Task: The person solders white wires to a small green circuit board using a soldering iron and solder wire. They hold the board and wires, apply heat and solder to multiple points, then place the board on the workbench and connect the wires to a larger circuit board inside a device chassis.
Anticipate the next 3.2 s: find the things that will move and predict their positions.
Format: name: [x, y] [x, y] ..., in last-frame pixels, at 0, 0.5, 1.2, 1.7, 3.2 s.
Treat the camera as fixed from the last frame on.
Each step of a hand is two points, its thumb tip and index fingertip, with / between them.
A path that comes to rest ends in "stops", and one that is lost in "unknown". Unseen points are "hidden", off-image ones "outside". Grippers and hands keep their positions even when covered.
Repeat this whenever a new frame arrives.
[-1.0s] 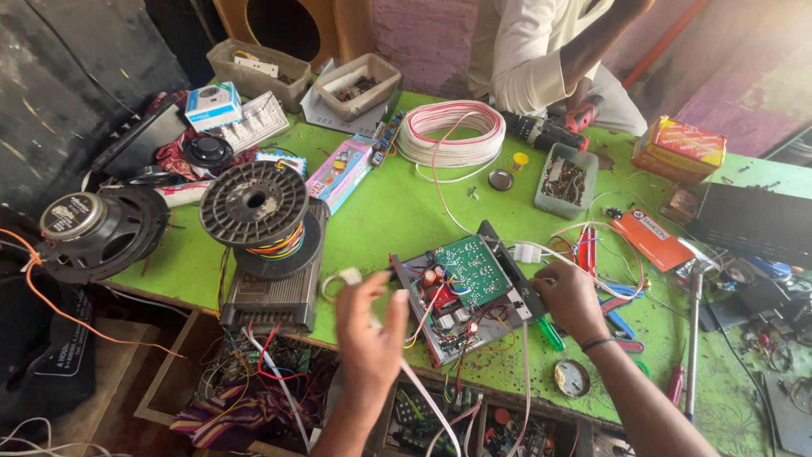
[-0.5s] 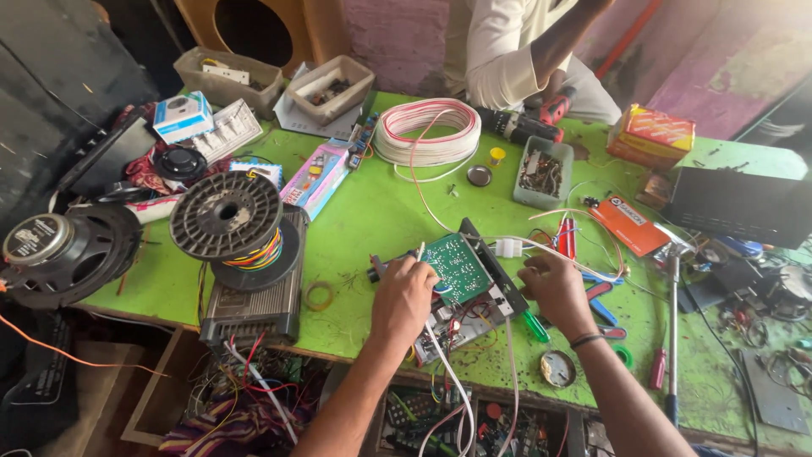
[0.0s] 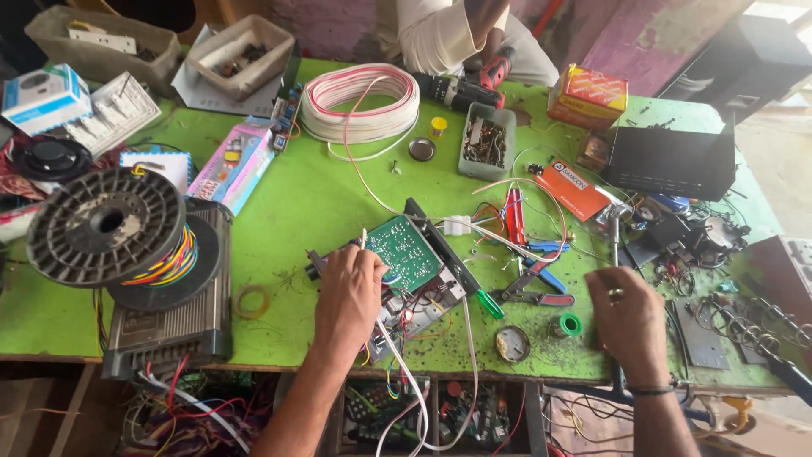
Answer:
blue-handled wire cutter: [543, 255] [543, 255] [561, 264] [586, 243] [415, 261]
right hand: [584, 278]/[586, 273] [555, 275]/[564, 236] [548, 273]/[562, 240] [582, 257]/[586, 221] [430, 264]/[424, 251]

